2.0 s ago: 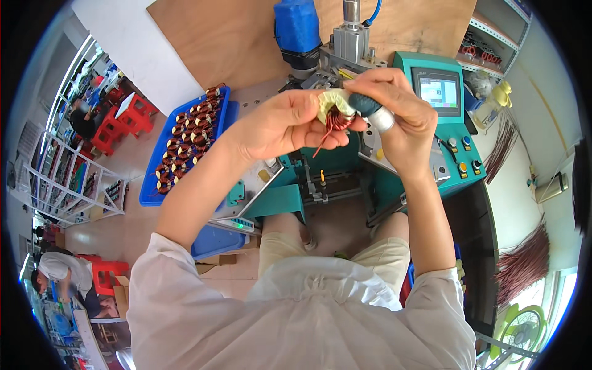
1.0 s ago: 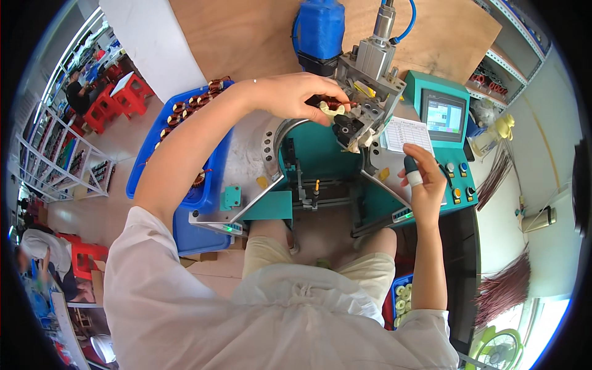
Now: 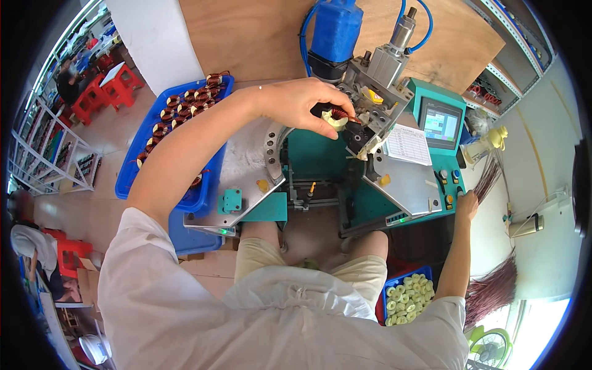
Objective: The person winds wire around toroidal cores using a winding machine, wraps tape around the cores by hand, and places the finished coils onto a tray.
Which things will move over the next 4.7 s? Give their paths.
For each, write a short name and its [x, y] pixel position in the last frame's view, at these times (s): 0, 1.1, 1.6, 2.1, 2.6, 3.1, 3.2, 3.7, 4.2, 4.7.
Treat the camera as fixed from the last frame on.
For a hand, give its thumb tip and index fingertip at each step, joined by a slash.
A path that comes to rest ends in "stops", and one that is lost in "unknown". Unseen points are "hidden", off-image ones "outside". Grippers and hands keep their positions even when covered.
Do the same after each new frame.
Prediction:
length of red copper wire: hidden hidden [419, 169] [374, 49] [352, 44] [326, 67] [326, 74] [330, 109] [332, 143] [343, 137]
left hand: [334, 138]/[351, 119] [318, 227]/[327, 218] [359, 233]/[360, 228] [377, 79]/[375, 77] [364, 73]/[362, 75] [308, 74]/[303, 72] [303, 106]/[299, 97] [343, 128]/[323, 133] [325, 115]/[312, 107] [276, 171]/[273, 170]
right hand: [464, 194]/[467, 195] [458, 269]/[457, 263] [327, 257]/[324, 248] [368, 118]/[361, 103] [364, 146]/[362, 118] [357, 150]/[352, 122] [362, 152]/[356, 125] [366, 149]/[359, 124] [362, 165]/[360, 136] [352, 161]/[352, 126]

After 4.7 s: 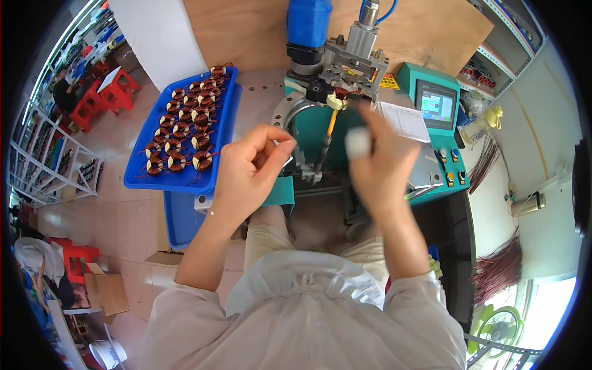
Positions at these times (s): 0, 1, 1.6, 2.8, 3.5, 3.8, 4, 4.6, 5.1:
length of red copper wire: [350, 114] [369, 104] [342, 136] [349, 90] [369, 82] [340, 121] [341, 123] [352, 89] [314, 109]
left hand: [290, 144]/[287, 144] [335, 145]/[342, 141] [336, 128]/[347, 134] [344, 143]/[347, 132] [344, 142]/[349, 132] [340, 136]/[339, 125] [339, 133]/[340, 131] [345, 146]/[339, 130] [316, 123]/[311, 123]
right hand: [359, 132]/[358, 101] [380, 58]/[375, 51] [351, 154]/[353, 127] [365, 55]/[351, 41] [381, 69]/[376, 63] [367, 124]/[364, 105] [326, 159]/[326, 136] [372, 79]/[366, 69] [459, 198]/[463, 189]

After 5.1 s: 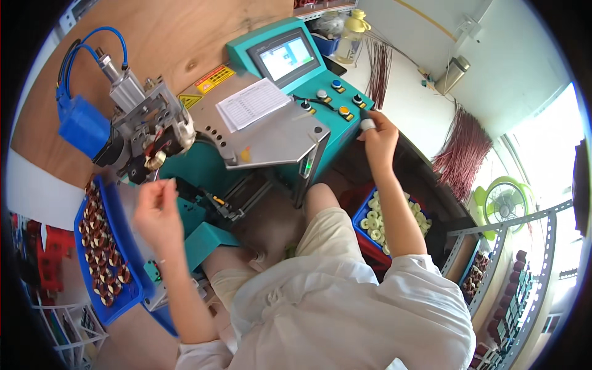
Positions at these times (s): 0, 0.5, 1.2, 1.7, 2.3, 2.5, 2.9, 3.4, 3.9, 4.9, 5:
length of red copper wire: hidden hidden [172, 108] [131, 91] [124, 99] [116, 107] [138, 139] [174, 184] [133, 160] [185, 167] [198, 197]
left hand: [167, 183]/[164, 186] [136, 189]/[123, 182] [196, 173]/[196, 169] [142, 114]/[145, 113] [145, 120]/[147, 120] [148, 126]/[146, 126] [168, 178]/[164, 170] [184, 202]/[185, 205] [143, 165]/[132, 158] [192, 183]/[194, 172] [186, 182]/[196, 176]
right hand: [365, 125]/[362, 115] [377, 119]/[371, 116] [229, 198]/[212, 184] [176, 136]/[158, 132] [188, 146]/[166, 134] [191, 159]/[168, 145] [196, 161]/[168, 148] [199, 157]/[169, 143] [206, 160]/[180, 145] [210, 188]/[199, 175] [216, 231]/[200, 214]

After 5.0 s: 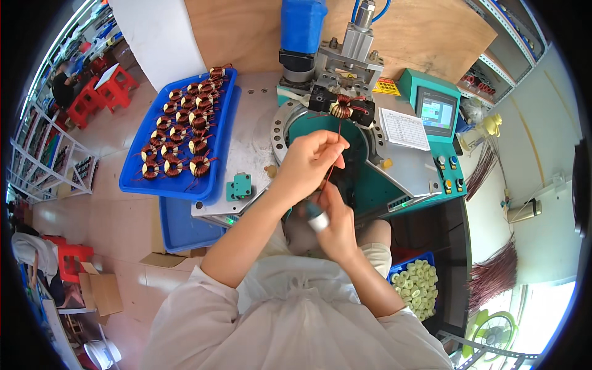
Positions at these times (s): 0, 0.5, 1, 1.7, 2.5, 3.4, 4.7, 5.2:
length of red copper wire: [333, 162] [338, 92] [348, 97] [340, 156] [337, 132] [339, 144] [326, 125] [332, 105]
left hand: [338, 144]/[344, 145] [329, 146]/[327, 128] [345, 152]/[354, 146] [337, 148]/[346, 142] [332, 145]/[335, 135] [337, 125]/[333, 81] [324, 125]/[334, 77] [330, 117]/[327, 83]
right hand: [326, 198]/[325, 175] [361, 83]/[357, 72] [379, 104]/[373, 86] [327, 194]/[337, 161] [354, 157]/[355, 131] [342, 183]/[332, 161] [326, 151]/[315, 143] [357, 116]/[347, 97]

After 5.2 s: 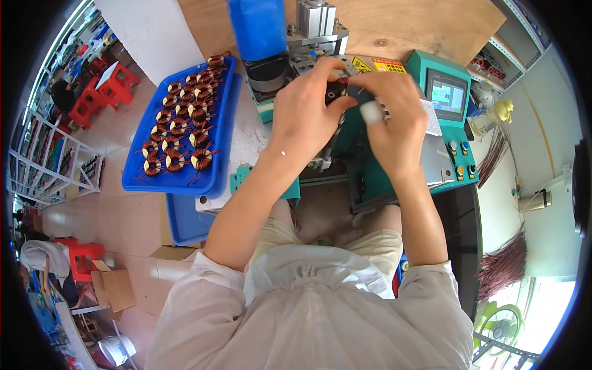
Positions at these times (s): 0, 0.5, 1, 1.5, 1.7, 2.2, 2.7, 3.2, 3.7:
pale yellow toroidal core with copper windings: [345, 92] [345, 92] [353, 90] [347, 88] [353, 89] [350, 89] [355, 90] [386, 110] [193, 131]
length of red copper wire: [345, 91] [356, 80] [331, 106] hidden hidden hidden hidden hidden hidden
left hand: [342, 103]/[339, 68] [348, 100]/[333, 70] [336, 88]/[331, 71] [346, 95]/[329, 75] [357, 99]/[340, 80] [354, 99]/[337, 77] [348, 107]/[342, 80] [393, 136]/[370, 95] [213, 136]/[201, 109]
right hand: [372, 103]/[361, 82] [377, 102]/[376, 81] [340, 115]/[335, 104] [418, 144]/[422, 123] [472, 170]/[478, 166] [457, 178]/[459, 168] [388, 124]/[370, 114] [380, 121]/[383, 102] [284, 205]/[266, 176]

